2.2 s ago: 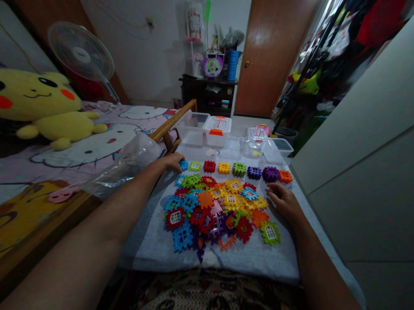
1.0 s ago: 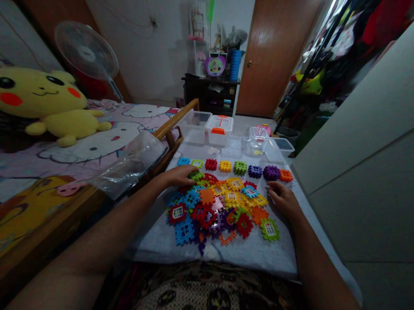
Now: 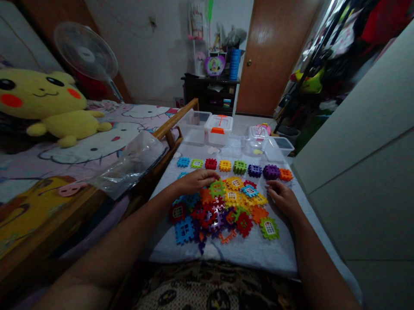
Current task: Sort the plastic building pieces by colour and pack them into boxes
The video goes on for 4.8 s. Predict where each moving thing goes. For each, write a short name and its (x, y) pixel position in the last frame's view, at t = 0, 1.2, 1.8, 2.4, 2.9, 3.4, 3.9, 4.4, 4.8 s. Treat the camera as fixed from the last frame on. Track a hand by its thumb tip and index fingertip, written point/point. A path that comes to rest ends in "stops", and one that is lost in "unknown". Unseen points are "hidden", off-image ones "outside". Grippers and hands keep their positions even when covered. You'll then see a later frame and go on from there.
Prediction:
green lattice building piece: (218, 187) (223, 191) (223, 191) (223, 191) (223, 191) (222, 190) (223, 191) (259, 181) (269, 189)
left hand: (216, 180)/(220, 182) (187, 179)/(191, 175) (224, 187)/(225, 189) (190, 168)/(188, 168) (185, 170)/(184, 170) (184, 171)/(184, 171) stops
right hand: (268, 189)/(266, 185) (268, 189)/(265, 185) (268, 190)/(265, 185) (234, 198)/(230, 186) (229, 197)/(223, 184) (229, 198)/(223, 188) (228, 198)/(224, 188) (261, 189)/(258, 176) (271, 197)/(271, 186)

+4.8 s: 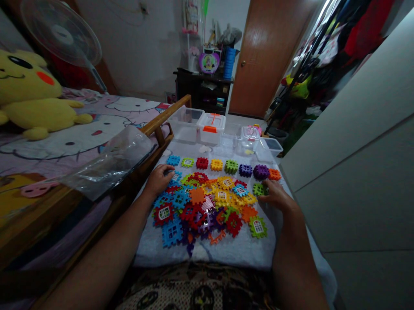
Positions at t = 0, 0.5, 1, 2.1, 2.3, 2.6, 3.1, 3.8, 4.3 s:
green lattice building piece: (259, 189) (259, 189) (259, 189) (232, 162) stops
blue piece with white window: (240, 190) (240, 190) (240, 190) (240, 190) (240, 190) (240, 190) (239, 190) (235, 186) (225, 188)
left hand: (174, 173)/(174, 170) (174, 173)/(174, 170) (174, 173)/(174, 170) (174, 173)/(174, 170) (174, 173)/(174, 170) (174, 173)/(174, 170) (173, 173)/(173, 170) (173, 173)/(174, 170) (184, 169)/(184, 164)
right hand: (260, 197)/(260, 186) (259, 195)/(260, 186) (258, 195)/(261, 187) (232, 169)/(233, 160) (231, 170)/(233, 160) (240, 168)/(240, 158) (236, 195)/(241, 187) (237, 193)/(235, 182) (245, 185)/(243, 181)

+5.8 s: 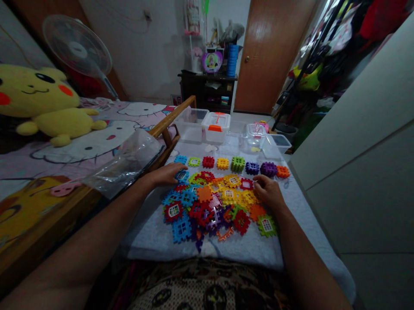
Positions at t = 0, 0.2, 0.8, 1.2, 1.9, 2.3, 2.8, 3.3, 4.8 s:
blue piece with white window: (182, 176) (183, 175) (180, 160) (182, 159) (183, 159) (182, 159) stops
blue frame building piece: (181, 178) (182, 177) (180, 163) (182, 161) (183, 161) (182, 161) (182, 161) hidden hidden
blue lattice building piece: (188, 198) (188, 198) (188, 198) (188, 198) (188, 198) (188, 198) (188, 198) (189, 197) (197, 191)
left hand: (176, 182)/(187, 170) (174, 180)/(188, 171) (173, 168)/(180, 158) (176, 165)/(182, 154) (180, 166)/(187, 154) (179, 165)/(184, 157) (179, 166)/(186, 151) (186, 210)/(196, 187) (185, 196)/(195, 180)

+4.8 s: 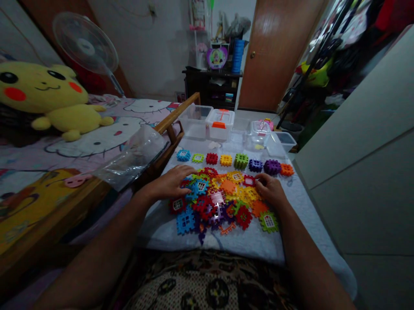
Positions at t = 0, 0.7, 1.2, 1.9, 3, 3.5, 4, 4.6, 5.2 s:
blue lattice building piece: (200, 186) (201, 186) (203, 187) (201, 186) (184, 153) stops
left hand: (189, 190)/(199, 175) (189, 197)/(198, 183) (198, 194)/(214, 178) (197, 194)/(211, 179) (180, 158)/(186, 149) (181, 160)/(187, 149) (180, 161)/(189, 150) (180, 161)/(186, 143) (182, 242)/(192, 192)

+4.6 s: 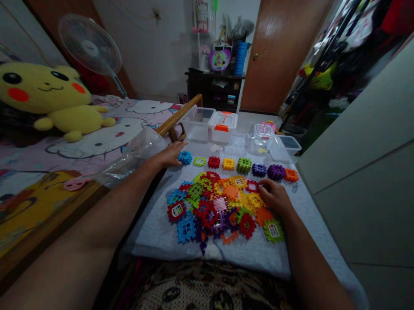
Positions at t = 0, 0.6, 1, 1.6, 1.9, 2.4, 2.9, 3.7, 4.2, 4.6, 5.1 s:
blue four-pane building piece: (186, 229) (186, 229) (185, 224) (182, 210) stops
green lattice building piece: (195, 192) (195, 192) (195, 192) (195, 192) (195, 192) (195, 189) (216, 192) (229, 190) (227, 190) (274, 188) (274, 191)
left hand: (181, 165)/(188, 145) (182, 250)/(194, 197) (187, 240)/(196, 195) (188, 226)/(194, 192) (189, 209)/(190, 187) (197, 195)/(199, 180) (216, 201)/(221, 190) (200, 176)/(203, 172) (188, 174)/(187, 172) (185, 173)/(185, 171) (188, 175)/(186, 173)
right hand: (259, 188)/(257, 186) (260, 188)/(257, 186) (260, 188)/(257, 187) (260, 188)/(257, 186) (261, 187)/(258, 185) (262, 186)/(259, 185) (261, 186)/(258, 186) (249, 189)/(247, 188) (227, 195)/(226, 185) (273, 194)/(271, 182) (256, 207)/(253, 195)

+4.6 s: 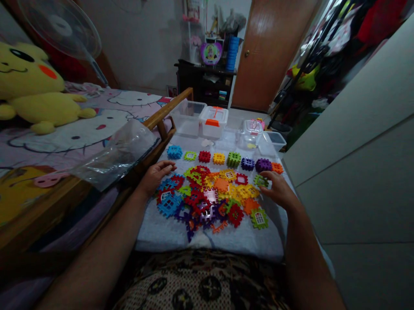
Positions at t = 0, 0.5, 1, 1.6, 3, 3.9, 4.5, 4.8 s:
green lattice building piece: (261, 181) (260, 183) (260, 185) (260, 185) (235, 156) stops
green frame building piece: (233, 205) (233, 205) (230, 203) (270, 180) (236, 153) stops
left hand: (174, 166)/(175, 165) (177, 169)/(175, 167) (177, 170)/(176, 167) (178, 171)/(176, 168) (177, 170)/(176, 169) (178, 170)/(177, 169) (190, 182)/(196, 175) (189, 182)/(193, 179)
right hand: (260, 186)/(258, 175) (243, 198)/(242, 187) (234, 211)/(228, 190) (265, 186)/(271, 172) (238, 161)/(236, 147) (255, 175)/(253, 171) (257, 180)/(256, 179) (257, 181)/(256, 179)

